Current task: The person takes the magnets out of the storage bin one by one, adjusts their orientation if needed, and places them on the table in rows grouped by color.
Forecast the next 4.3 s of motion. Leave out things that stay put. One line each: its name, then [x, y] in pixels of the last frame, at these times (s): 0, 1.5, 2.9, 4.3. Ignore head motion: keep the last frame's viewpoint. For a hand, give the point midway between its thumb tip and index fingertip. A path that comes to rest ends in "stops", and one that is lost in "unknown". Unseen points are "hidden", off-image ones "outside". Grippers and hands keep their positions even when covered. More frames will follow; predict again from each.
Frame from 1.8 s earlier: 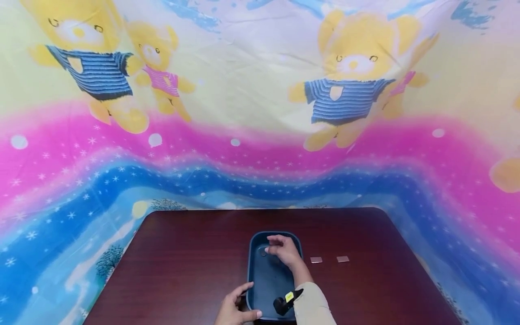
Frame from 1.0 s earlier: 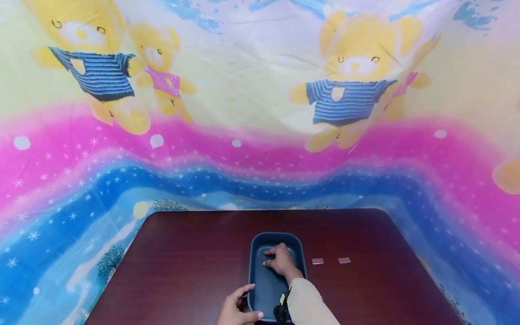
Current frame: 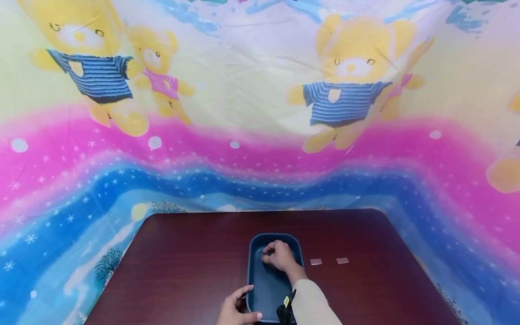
small round gray magnet: [264, 254] [302, 265] [322, 293] [323, 293]
right hand: [264, 257] [305, 268] [325, 292] [297, 258]

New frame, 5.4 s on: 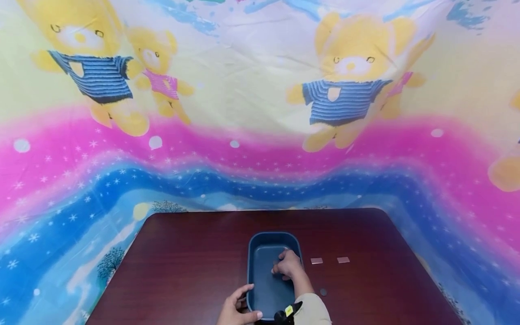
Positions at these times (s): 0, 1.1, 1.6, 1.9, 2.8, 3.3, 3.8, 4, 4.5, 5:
small round gray magnet: hidden hidden [274, 268] [274, 267] [273, 263] [280, 263] [300, 266] [311, 268] [332, 272] hidden
right hand: [278, 265] [275, 267] [275, 264] [275, 268] [274, 265] [283, 266] [304, 269] [315, 272] [336, 275] unknown

